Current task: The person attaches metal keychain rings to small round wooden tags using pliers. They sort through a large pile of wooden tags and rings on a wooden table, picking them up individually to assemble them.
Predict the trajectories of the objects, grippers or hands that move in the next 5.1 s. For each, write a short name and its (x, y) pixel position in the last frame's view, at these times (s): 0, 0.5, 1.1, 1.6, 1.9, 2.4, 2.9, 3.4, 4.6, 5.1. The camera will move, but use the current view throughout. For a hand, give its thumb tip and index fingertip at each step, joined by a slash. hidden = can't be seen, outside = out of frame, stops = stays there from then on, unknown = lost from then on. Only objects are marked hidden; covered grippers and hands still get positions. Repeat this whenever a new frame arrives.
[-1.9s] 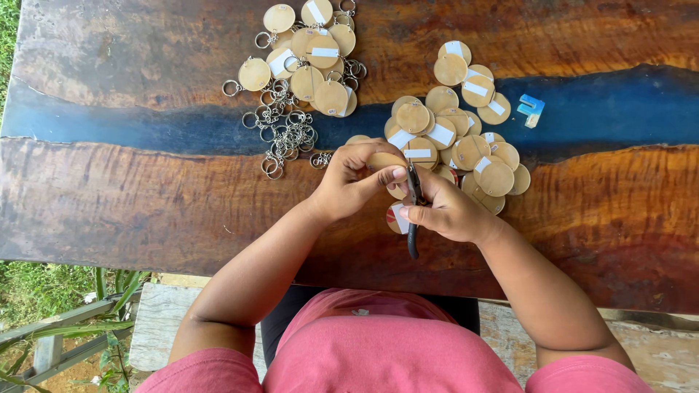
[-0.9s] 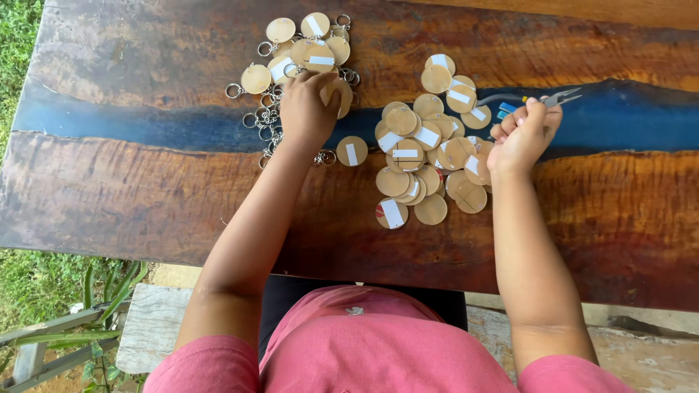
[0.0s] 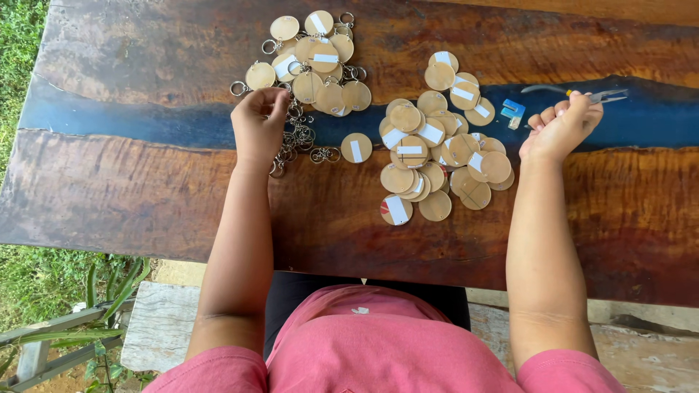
black-handled needle-nose pliers: (581, 97) (578, 95) (574, 94) (565, 87) (442, 143) (417, 168) (414, 165) (429, 157) (418, 155) (421, 154)
metal keyring with chain: (278, 107) (296, 93) (297, 118) (319, 121) (354, 137) (368, 152) (369, 152) (374, 140) (382, 142) (381, 141)
left hand: (285, 94)/(288, 98) (284, 86)/(301, 93) (314, 125)/(292, 124) (341, 122)/(330, 127) (385, 144)/(354, 145) (387, 163)/(360, 160) (389, 165)/(363, 162) (381, 143)/(382, 140) (388, 152)/(389, 141) (390, 152)/(391, 143)
right hand: (577, 96)/(576, 112) (571, 94)/(573, 106) (569, 95)/(571, 106) (552, 90)/(563, 86) (421, 146)/(427, 148) (402, 155)/(395, 153) (398, 156)/(397, 158) (403, 157)/(402, 154) (393, 158)/(393, 160) (395, 153)/(396, 152)

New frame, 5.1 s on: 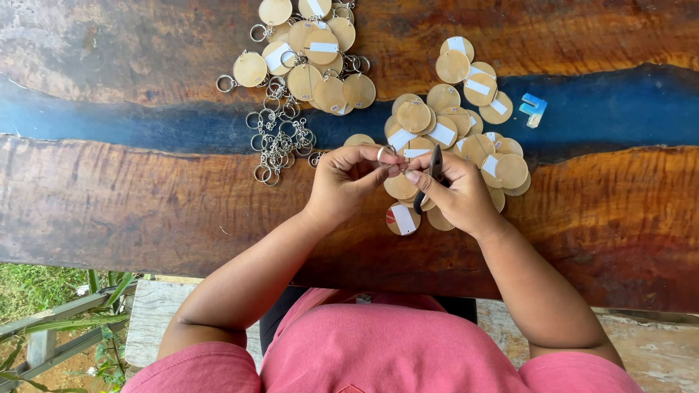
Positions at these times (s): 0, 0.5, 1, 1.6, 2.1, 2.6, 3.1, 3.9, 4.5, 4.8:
black-handled needle-nose pliers: (434, 172) (476, 164) (499, 160) (448, 157) (445, 159) (448, 154) (452, 162) (449, 168) (417, 177) (420, 185)
metal keyring with chain: (389, 157) (447, 144) (473, 139) (413, 169) (415, 154) (419, 158) (422, 154) (421, 155) (406, 144) (406, 146)
round wooden tag with white label: hidden hidden (410, 121) (388, 148) (389, 149) (395, 153) (398, 160) (400, 157) (388, 142) (388, 143)
left hand: (399, 170)/(400, 160) (394, 170)/(400, 160) (404, 133)/(416, 119) (393, 141)/(394, 123) (407, 150)/(406, 138) (414, 157)/(415, 148) (418, 164)/(415, 148) (417, 162)/(415, 151) (402, 143)/(403, 135) (403, 144)/(405, 137)
right hand: (405, 172)/(405, 169) (452, 147)/(454, 148) (478, 142)/(476, 143) (421, 155)/(421, 155) (418, 157)/(420, 157) (424, 151)/(426, 150) (421, 154)/(426, 154) (424, 157)/(427, 156) (419, 194)/(414, 140) (405, 199)/(403, 155)

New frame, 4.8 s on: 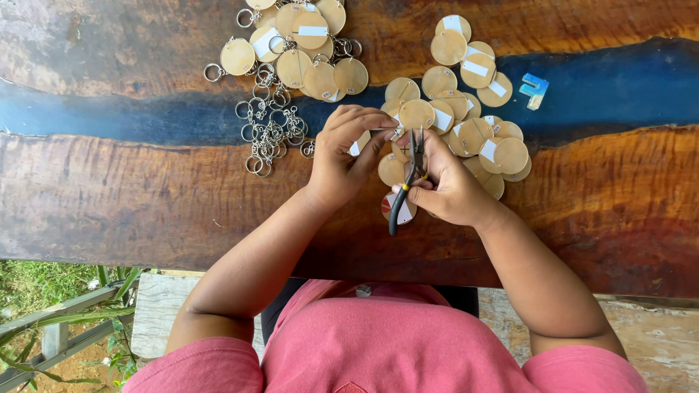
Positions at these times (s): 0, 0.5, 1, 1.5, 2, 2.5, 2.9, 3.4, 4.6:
black-handled needle-nose pliers: (414, 172) (412, 176) (412, 176) (411, 174) (415, 175) (410, 175) (411, 176) (411, 175) (443, 119)
metal keyring with chain: (396, 132) (405, 144) (406, 145) (404, 144) (405, 141) (405, 144) (407, 145) (406, 145) (384, 125)
round wooden tag with white label: (378, 129) (388, 139) (390, 140) (389, 139) (385, 136) (388, 140) (389, 141) (389, 142) (368, 124)
left hand: (393, 130)/(395, 123) (403, 142)/(403, 138) (404, 144)/(407, 140) (404, 143)/(405, 139) (400, 135)/(401, 131) (403, 143)/(405, 136) (403, 143)/(406, 139) (402, 144)/(406, 138) (376, 123)/(382, 117)
right hand: (399, 188)/(395, 142) (391, 202)/(397, 174) (392, 195)/(400, 176) (396, 190)/(396, 173) (415, 197)/(398, 166) (390, 204)/(397, 174) (385, 193)/(398, 168) (393, 186)/(398, 169) (447, 141)/(431, 95)

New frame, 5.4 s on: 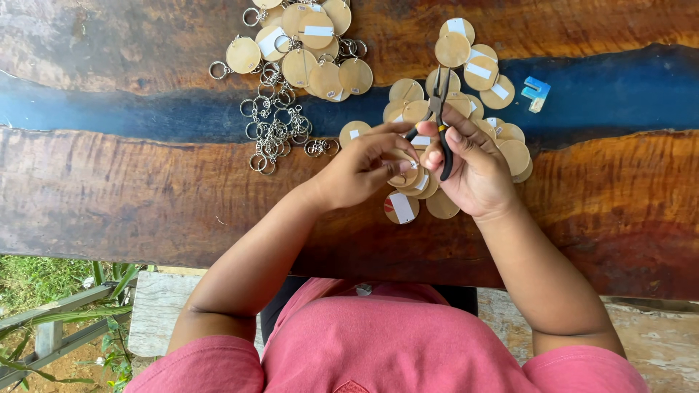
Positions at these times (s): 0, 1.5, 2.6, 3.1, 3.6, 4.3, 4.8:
black-handled needle-nose pliers: (435, 115) (408, 147) (408, 154) (402, 152) (403, 153) (491, 97) (530, 87)
metal keyring with chain: (406, 171) (381, 126) (385, 131) (383, 124) (384, 129) hidden hidden
round wooden tag with white label: (400, 164) (365, 118) (369, 122) (368, 122) (367, 127) (364, 109) (322, 79)
left hand: (411, 162)/(420, 155) (375, 120)/(383, 116) (384, 130)/(390, 124) (379, 124)/(381, 118) (382, 128)/(384, 122) (357, 101)/(369, 93) (305, 83)/(320, 62)
right hand: (450, 136)/(437, 105) (425, 184)/(425, 184) (408, 190)/(449, 185) (407, 187)/(430, 191) (401, 186)/(435, 191) (498, 113)/(486, 133) (533, 103)/(515, 114)

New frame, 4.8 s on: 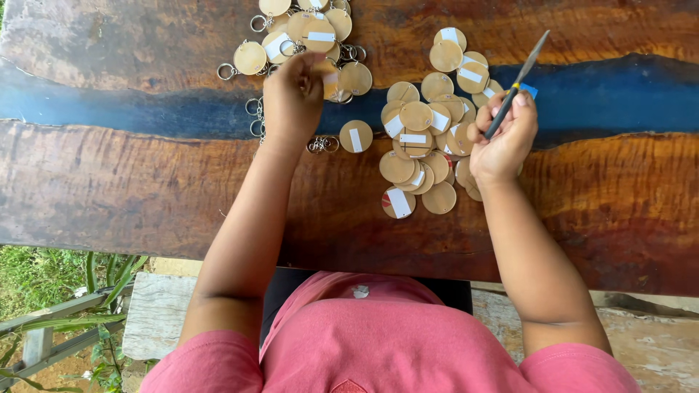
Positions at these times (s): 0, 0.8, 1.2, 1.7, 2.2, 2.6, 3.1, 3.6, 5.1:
black-handled needle-nose pliers: (517, 84) (561, 80) (558, 80) (555, 79) (559, 79) (555, 80) (551, 80) (539, 82) (420, 122)
round wooden tag with white label: (324, 77) (326, 87) (317, 71) (282, 20) hidden hidden hidden hidden hidden
metal keyring with chain: (323, 144) (323, 144) (323, 144) (323, 144) (323, 144) (329, 148) (335, 152) (337, 152) (381, 136)
left hand: (308, 81)/(323, 61) (334, 110)/(325, 82) (296, 76)/(305, 84) (267, 19)/(263, 50) (288, 112)/(303, 99) (331, 155)/(333, 150) (319, 140)/(328, 147) (314, 135)/(320, 139) (364, 120)/(373, 126)
right hand: (520, 99)/(504, 109) (563, 94)/(545, 100) (559, 95)/(545, 97) (557, 95)/(541, 96) (559, 96)/(544, 101) (557, 95)/(535, 98) (554, 96)/(533, 98) (538, 99)/(523, 101) (405, 147)/(408, 139)

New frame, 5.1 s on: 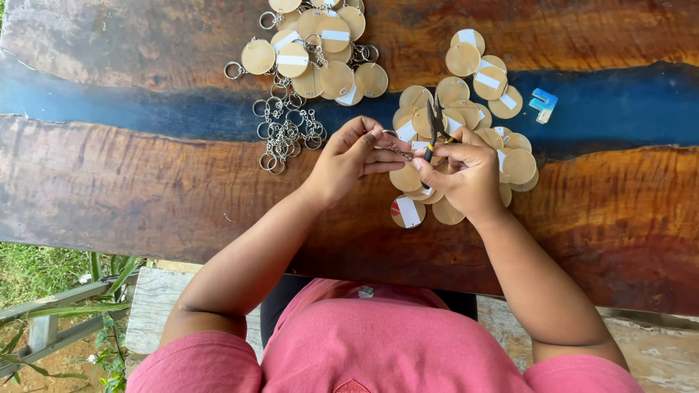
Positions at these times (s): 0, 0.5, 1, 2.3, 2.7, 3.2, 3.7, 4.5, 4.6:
black-handled needle-nose pliers: (436, 133) (432, 144) (455, 133) (408, 163) (410, 163) (411, 164) (411, 167) (409, 184) (409, 184)
metal keyring with chain: (393, 145) (394, 144) (402, 153) (381, 143) (383, 143) (381, 146) (382, 146) (379, 165) (378, 164)
left hand: (377, 130)/(387, 136) (379, 132)/(391, 134) (386, 147)/(395, 157) (375, 132)/(377, 132) (383, 137)/(383, 135) (384, 139)/(386, 134) (385, 140)/(384, 137) (380, 160)/(369, 175) (379, 162)/(364, 176)
right hand: (419, 158)/(423, 151) (422, 153)/(431, 155) (432, 151)/(436, 149) (419, 182)/(436, 173) (409, 191)/(437, 171) (407, 187)/(436, 168) (403, 190)/(426, 163) (404, 199)/(406, 187) (406, 199)/(410, 186)

